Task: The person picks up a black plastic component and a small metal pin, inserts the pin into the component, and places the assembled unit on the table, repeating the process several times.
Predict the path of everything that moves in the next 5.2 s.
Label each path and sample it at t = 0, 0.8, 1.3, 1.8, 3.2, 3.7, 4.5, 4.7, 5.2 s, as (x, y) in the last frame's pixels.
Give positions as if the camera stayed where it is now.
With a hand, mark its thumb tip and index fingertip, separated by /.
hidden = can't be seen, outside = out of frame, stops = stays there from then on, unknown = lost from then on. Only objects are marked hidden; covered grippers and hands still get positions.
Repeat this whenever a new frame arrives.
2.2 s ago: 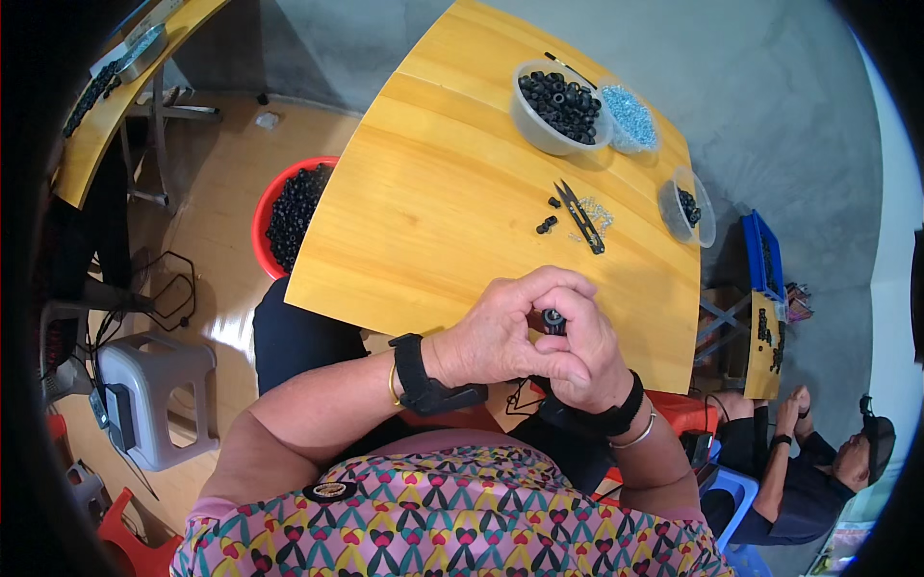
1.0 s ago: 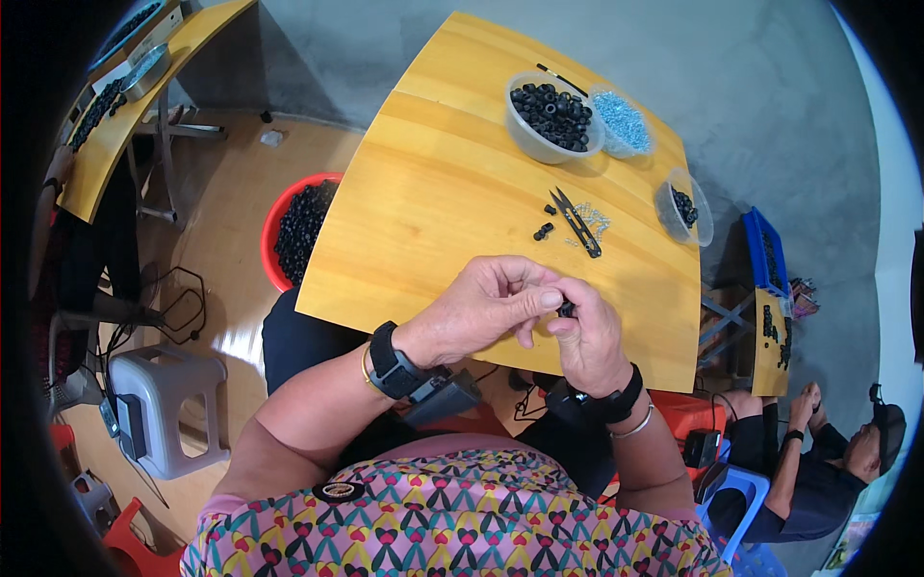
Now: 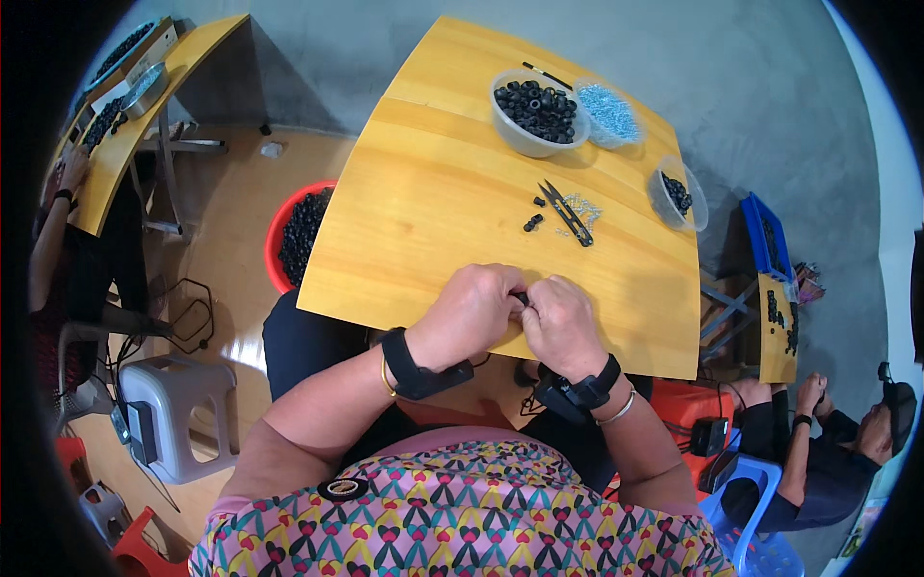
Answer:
black plastic cap: (521, 299) hidden hidden (533, 281) (563, 289) hidden hidden hidden hidden
left hand: (512, 306)/(518, 297) (507, 327)/(520, 315) (507, 325)/(520, 315) (526, 287)/(529, 286) (542, 288)/(551, 297) (528, 286)/(545, 294) (529, 291)/(543, 305) (528, 293)/(542, 306) (524, 300)/(540, 312)
right hand: (529, 312)/(534, 309) (537, 319)/(534, 315) (533, 316)/(534, 316) (571, 289)/(563, 294) (564, 300)/(561, 284) (704, 195)/(719, 180) (553, 205)/(553, 196) (566, 210)/(573, 208) (550, 140)/(556, 121)

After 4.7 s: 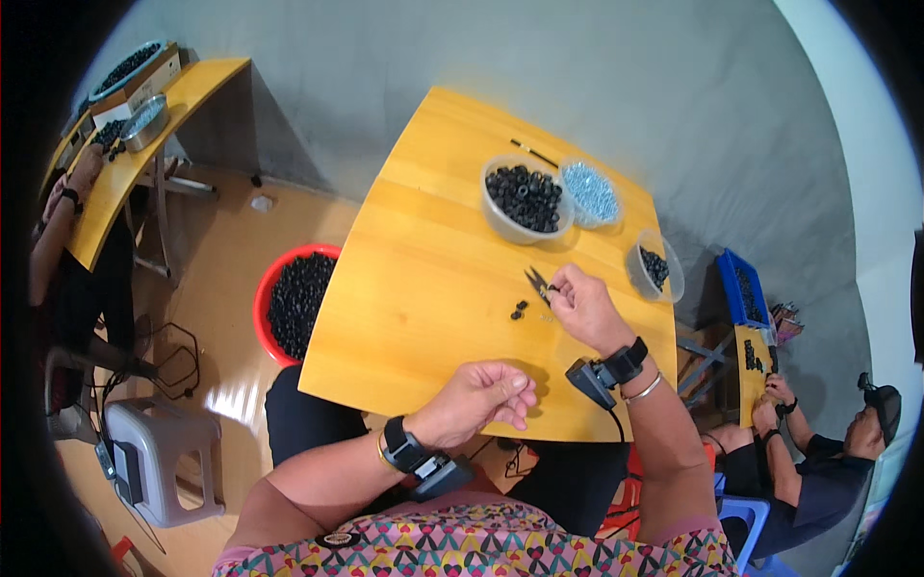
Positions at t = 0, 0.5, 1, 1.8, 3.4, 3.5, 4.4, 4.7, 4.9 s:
left hand: (516, 380)/(529, 391) (512, 386)/(526, 396) (515, 388)/(529, 398) (509, 380)/(512, 377) (498, 385)/(455, 318) (495, 390)/(453, 322) (491, 385)/(476, 332) (515, 393)/(512, 370) (515, 390)/(518, 393)
right hand: (550, 295)/(557, 293) (537, 231)/(544, 211) (506, 226)/(520, 228) (545, 183)/(548, 207) (592, 335)/(579, 339) (592, 334)/(580, 339) (532, 357)/(530, 350) (557, 378)/(544, 371) (521, 398)/(512, 386)

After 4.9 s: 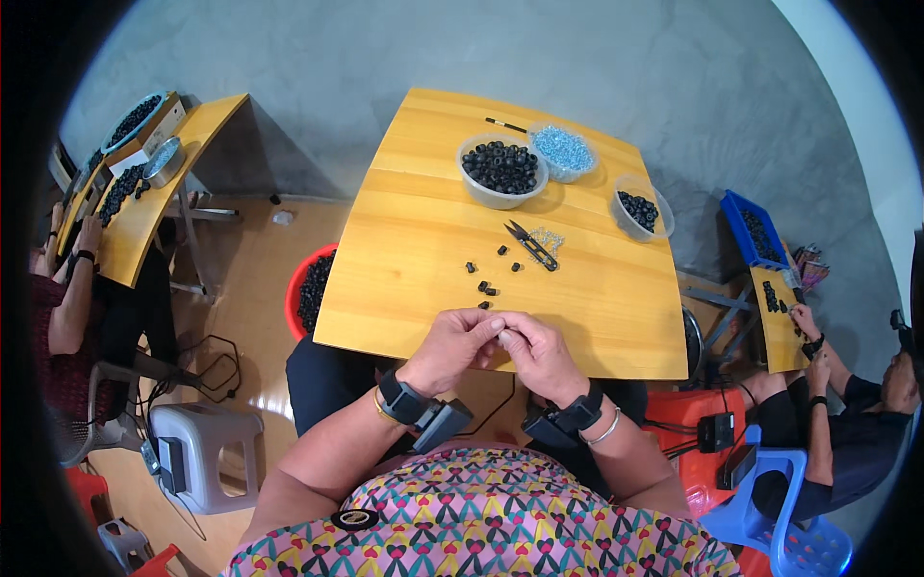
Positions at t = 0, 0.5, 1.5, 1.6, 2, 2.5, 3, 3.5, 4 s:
black plastic cap: (523, 315) (489, 325) (490, 326) (491, 325) (487, 317) (490, 327) (487, 329) (496, 342) (503, 351)
small metal pin: hidden hidden (543, 340) (543, 344) (534, 340) (523, 340) (515, 341) (507, 342) (508, 358)
left hand: (499, 325)/(505, 331) (479, 322)/(493, 321) (474, 330)/(502, 309) (472, 329)/(502, 306) (468, 314)/(495, 311) (477, 312)/(495, 325) (468, 312)/(496, 329) (484, 331)/(499, 337) (497, 352)/(502, 352)
right hand: (505, 332)/(496, 323) (538, 266)/(540, 260) (542, 349)/(548, 337) (541, 352)/(548, 341) (535, 347)/(539, 338) (526, 347)/(531, 340) (519, 349)/(522, 342) (515, 351)/(518, 343) (516, 363)/(517, 359)

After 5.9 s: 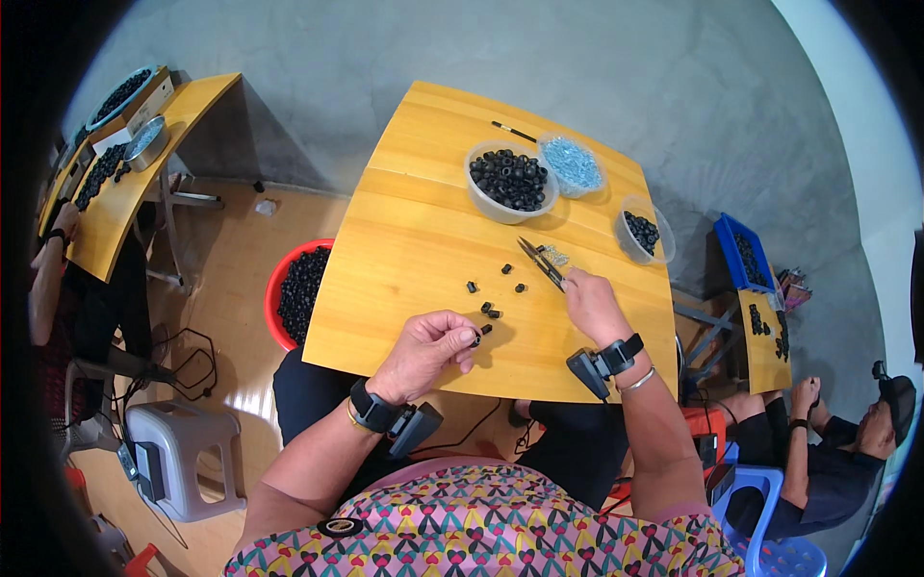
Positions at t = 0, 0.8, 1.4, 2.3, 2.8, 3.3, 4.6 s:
black plastic cap: (475, 339) (467, 330) (461, 323) (467, 285) (458, 292) (461, 298) (527, 357)
black thread snips: (544, 264) (540, 276) (534, 272) (537, 273) (533, 274) (530, 279) (551, 323)
right hand: (562, 290)/(568, 291) (554, 301)/(559, 285) (555, 299)/(567, 288) (573, 292)/(567, 282) (562, 295)/(557, 283) (556, 300)/(549, 289) (568, 348)/(571, 340)

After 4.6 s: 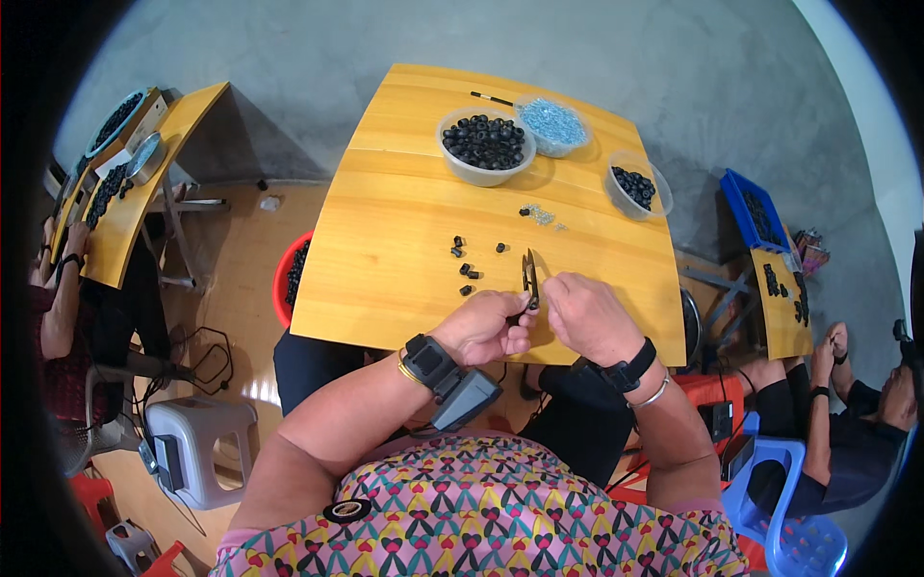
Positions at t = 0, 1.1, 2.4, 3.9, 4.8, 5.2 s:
black plastic cap: (513, 319) (488, 326) (424, 297) (505, 368) (510, 355) (514, 361)
black thread snips: (530, 280) (582, 257) stops
small black plastic insert: (501, 247) (501, 247) (501, 247) (573, 374) (554, 367) (540, 369)
left hand: (524, 296)/(531, 310) (476, 328)/(502, 306) (414, 302)/(426, 288) (483, 373)/(511, 359) (485, 358)/(518, 349) (491, 366)/(518, 357)
right hand: (555, 308)/(556, 299) (579, 318)/(581, 310) (532, 248)/(536, 241) (576, 386)/(555, 366) (551, 384)/(555, 363) (540, 385)/(546, 368)

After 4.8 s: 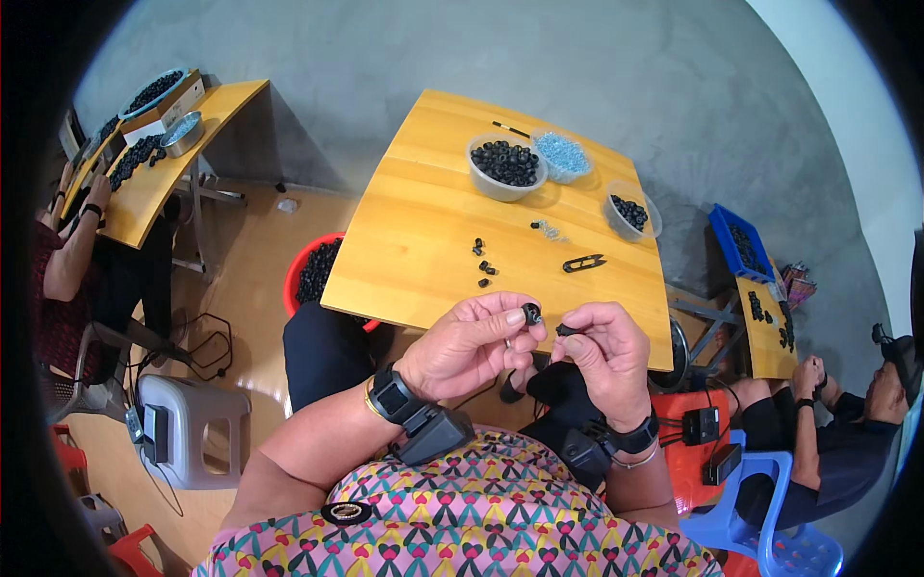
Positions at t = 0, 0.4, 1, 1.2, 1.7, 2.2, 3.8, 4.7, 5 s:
black plastic cap: (531, 313) (533, 320) (535, 333) (537, 336) (532, 333) (529, 326) (521, 323) stops
small black plastic insert: (564, 330) (551, 331) (546, 335) (545, 335) (541, 336) (538, 333) (526, 333) stops
left hand: (512, 313)/(537, 310) (515, 322)/(536, 319) (526, 340)/(539, 333) (529, 343)/(540, 336) (520, 334)/(538, 331) (517, 329)/(534, 321) (506, 317)/(528, 316) (506, 320)/(521, 311) (509, 326)/(520, 317)

